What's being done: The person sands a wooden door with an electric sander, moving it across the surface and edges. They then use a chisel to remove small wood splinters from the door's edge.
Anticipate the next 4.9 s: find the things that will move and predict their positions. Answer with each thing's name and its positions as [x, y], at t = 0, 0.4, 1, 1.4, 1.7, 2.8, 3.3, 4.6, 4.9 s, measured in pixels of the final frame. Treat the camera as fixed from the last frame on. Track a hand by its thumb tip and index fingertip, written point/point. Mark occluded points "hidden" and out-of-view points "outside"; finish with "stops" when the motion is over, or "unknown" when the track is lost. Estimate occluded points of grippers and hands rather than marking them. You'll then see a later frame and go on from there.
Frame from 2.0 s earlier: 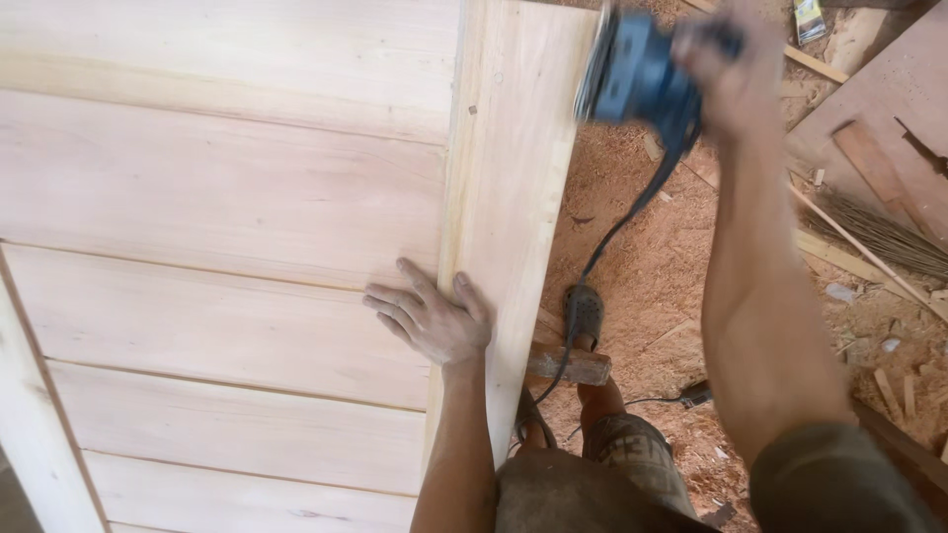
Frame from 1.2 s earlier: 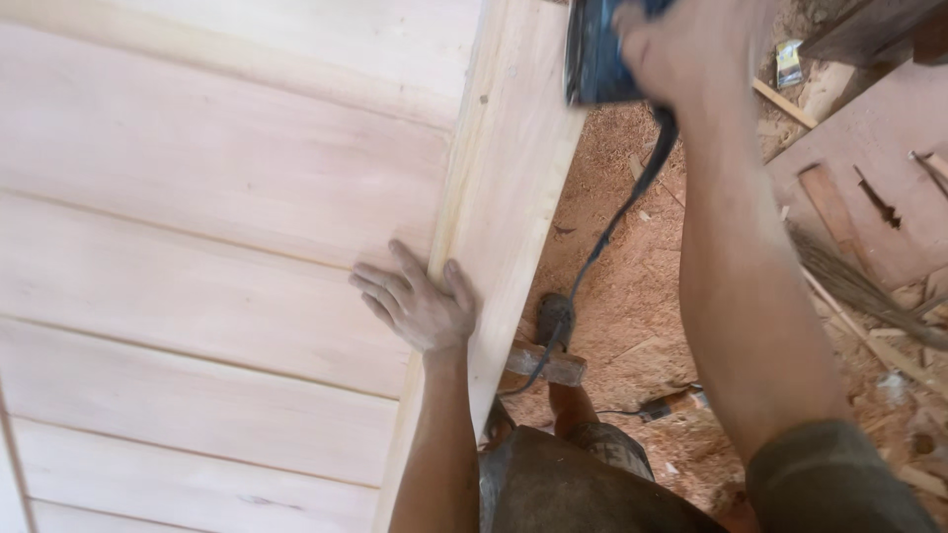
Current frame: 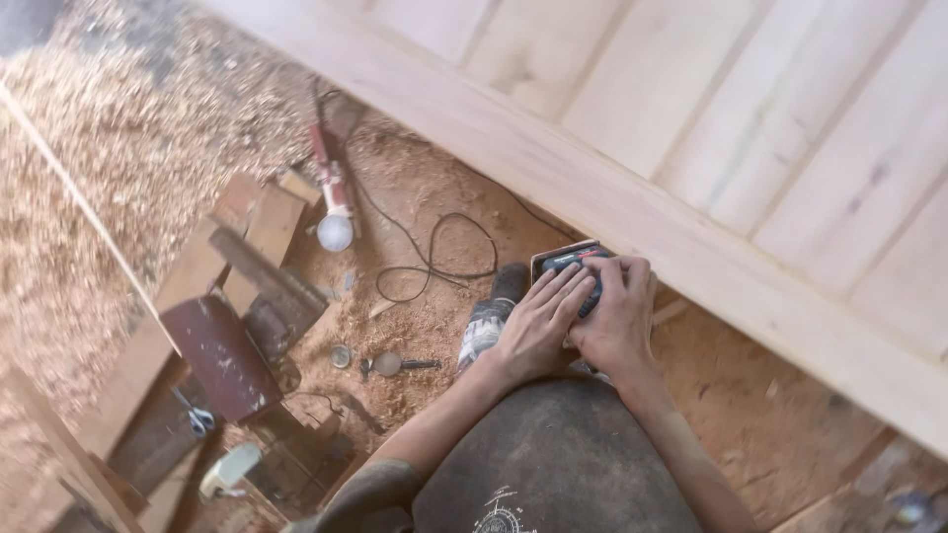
blue electric palm sander: [575, 281] [508, 227] [507, 161] [451, 96] [387, 74] [312, 29] [507, 167] outside outside
left hand: [586, 348]/[585, 279] [531, 247]/[515, 208] [508, 169]/[484, 114] [476, 69]/[445, 44] [386, 26]/[378, 31] [293, 3]/[297, 11] [503, 155]/[505, 156] outside outside
right hand: [574, 306]/[589, 263] [510, 246]/[523, 194] [525, 212]/[533, 146] [478, 139]/[487, 85] [435, 118]/[430, 70] [313, 80]/[324, 28] [499, 218]/[526, 173] outside outside

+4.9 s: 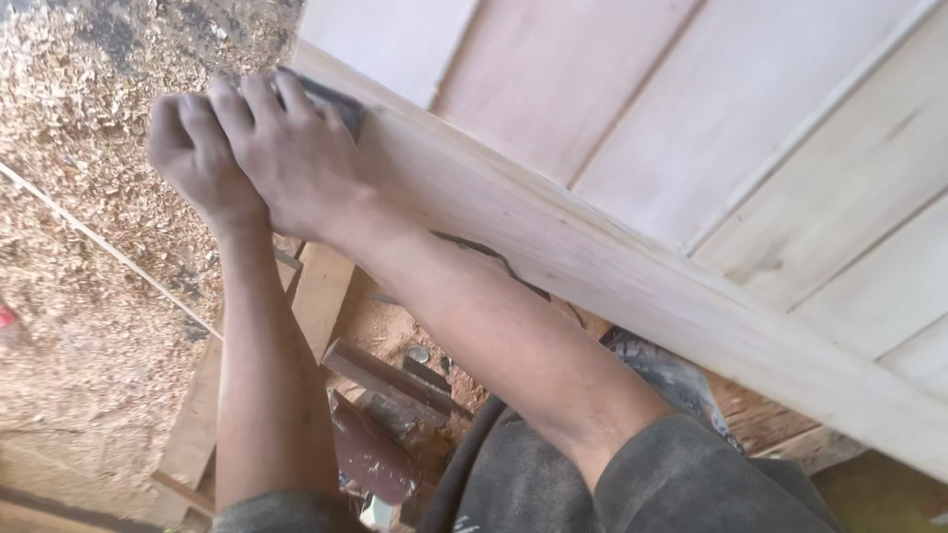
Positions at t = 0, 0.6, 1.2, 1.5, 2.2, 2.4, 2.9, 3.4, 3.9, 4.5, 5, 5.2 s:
blue electric palm sander: [304, 118] [746, 347] [895, 426] [819, 373] [840, 377] [906, 409] outside outside [902, 428] outside outside outside
left hand: [176, 63]/[215, 104] [720, 346]/[713, 344] [925, 451]/[917, 434] [842, 385]/[832, 374] [842, 380]/[831, 381] [927, 421]/[918, 420] outside outside [906, 435]/[882, 434] outside outside outside
right hand: [239, 157]/[199, 61] [708, 375]/[741, 345] [871, 465]/[906, 420] [776, 398]/[787, 369] [808, 411]/[835, 384] [875, 432]/[892, 409] outside [947, 492]/outside [878, 454]/[895, 431] outside outside outside

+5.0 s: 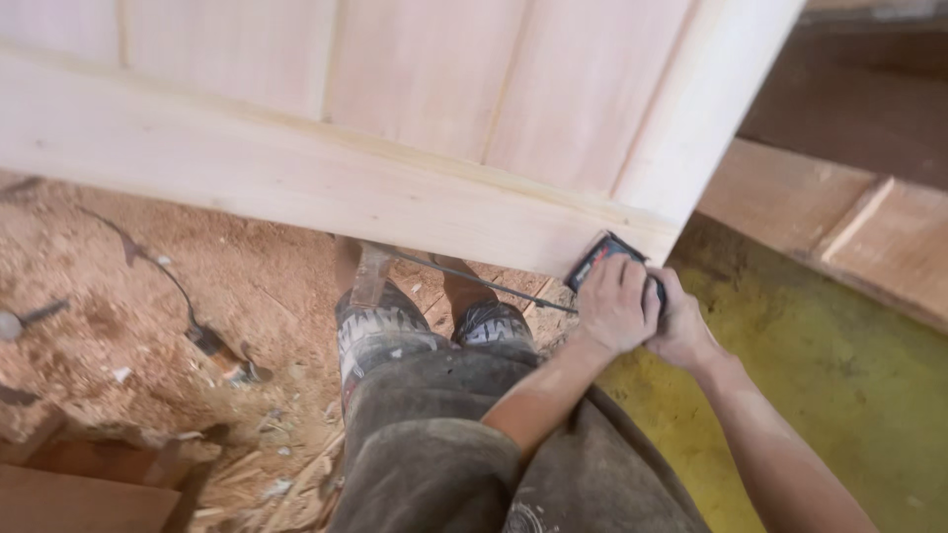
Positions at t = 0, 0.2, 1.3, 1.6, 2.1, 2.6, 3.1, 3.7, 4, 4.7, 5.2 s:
blue electric palm sander: [618, 277] [557, 268] [367, 203] [544, 236] [665, 271] [474, 266] [617, 239] [584, 227] [394, 300] [174, 391] outside
left hand: [651, 283]/[638, 273] [580, 283]/[567, 266] [326, 195]/[340, 201] [534, 236]/[535, 230] [691, 283]/[679, 270] [460, 290]/[455, 272] [620, 246]/[618, 231] [600, 244]/[572, 215] [393, 319]/[355, 298] [119, 431]/[122, 437] outside
right hand: [629, 321]/[643, 266] [579, 326]/[579, 268] [373, 271]/[366, 196] [543, 282]/[549, 222] [683, 322]/[669, 263] [494, 319]/[464, 268] [601, 290]/[629, 231] [587, 263]/[610, 206] [411, 327]/[405, 258] [243, 382]/[199, 328] outside

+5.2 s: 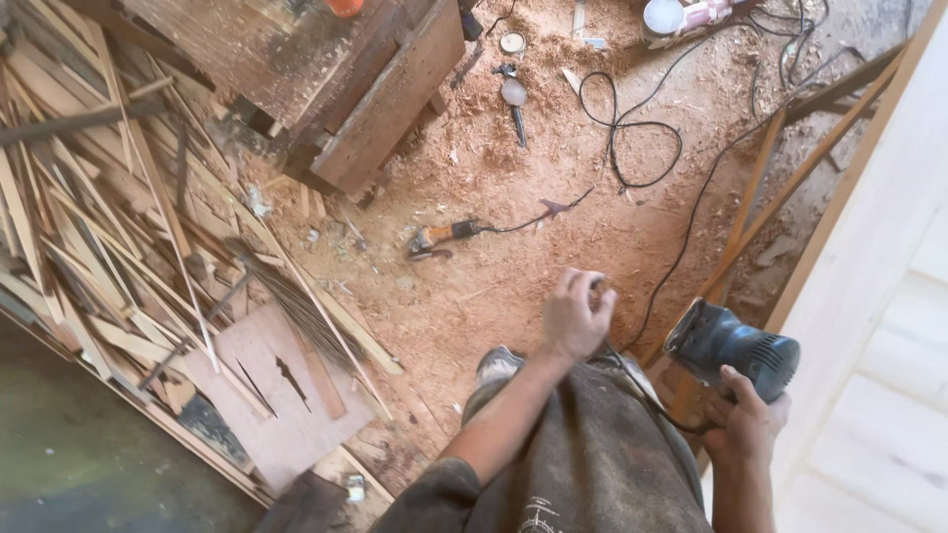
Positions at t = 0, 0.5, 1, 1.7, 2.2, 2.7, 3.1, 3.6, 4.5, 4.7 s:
blue electric palm sander: [730, 349] [706, 264] [597, 147] [556, 133] [703, 183] [918, 442] [882, 526] [826, 524] outside outside
chisel with yellow and black handle: hidden hidden outside outside [457, 183] [795, 203] [826, 256] [870, 276] outside outside
left hand: [612, 291]/[601, 280] [516, 220]/[516, 223] [320, 59]/[312, 49] [260, 72]/[249, 59] [445, 223]/[437, 228] [736, 202]/[729, 200] [781, 236]/[772, 232] [810, 245]/[809, 245] [906, 267]/[887, 283] outside/[932, 266]
right hand: [727, 370]/[748, 379] [707, 270]/[729, 275] [596, 135]/[623, 136] [548, 124]/[581, 125] [718, 188]/[731, 200] outside/[919, 477] outside outside outside outside

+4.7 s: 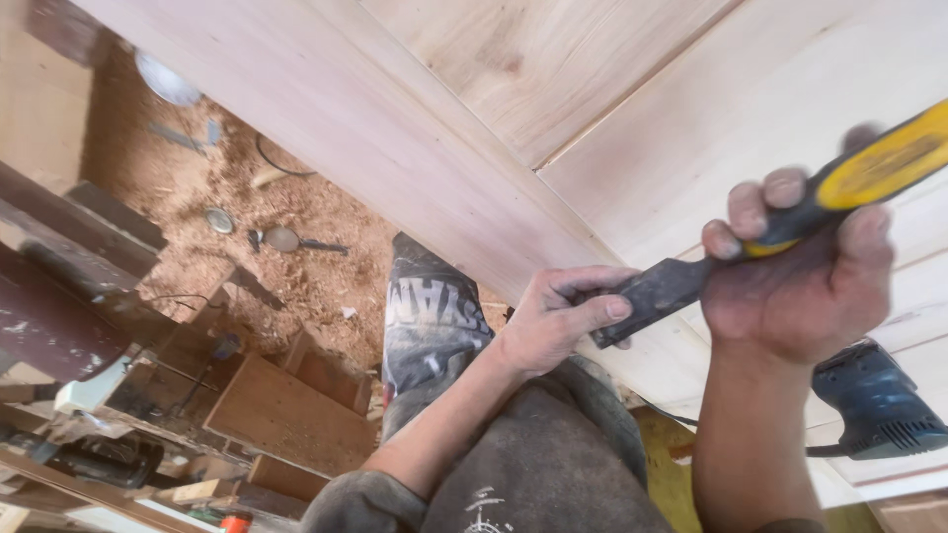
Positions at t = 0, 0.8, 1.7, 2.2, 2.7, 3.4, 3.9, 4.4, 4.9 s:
chisel with yellow and black handle: [755, 244] [712, 135] [695, 139] [727, 194] [754, 216] [774, 318] outside outside outside
left hand: [629, 308]/[647, 281] [539, 215]/[526, 201] [539, 213]/[528, 201] [538, 172]/[517, 156] [531, 184]/[530, 169] [534, 138]/[524, 117] [532, 118]/[513, 116] [526, 204]/[523, 191] [509, 302]/[495, 280]
right hand: [882, 220]/[846, 169] [842, 91]/[803, 73] [817, 94]/[781, 94] [838, 159]/[804, 165] [886, 194]/[849, 192] [875, 310]/[858, 269] [698, 487]/[710, 457] outside/[677, 531] outside/[625, 530]

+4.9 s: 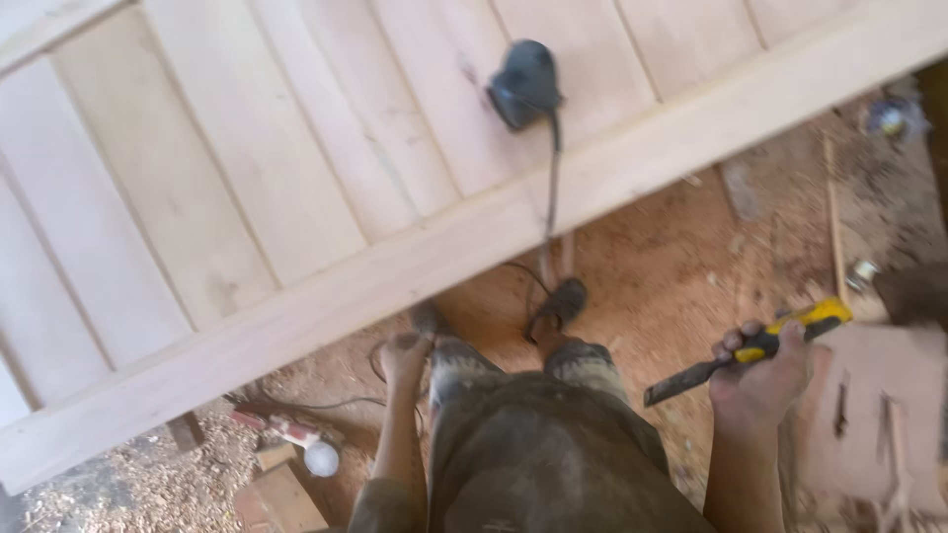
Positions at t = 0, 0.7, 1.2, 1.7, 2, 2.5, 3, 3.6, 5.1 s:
chisel with yellow and black handle: [745, 354] [784, 360] outside outside outside outside outside outside outside
left hand: [433, 334]/[422, 336] [547, 308]/[539, 312] [784, 273]/[780, 281] outside [937, 132]/[938, 139] outside outside outside outside
right hand: [803, 331]/[785, 320] [802, 345]/[813, 337] outside outside outside outside outside outside outside

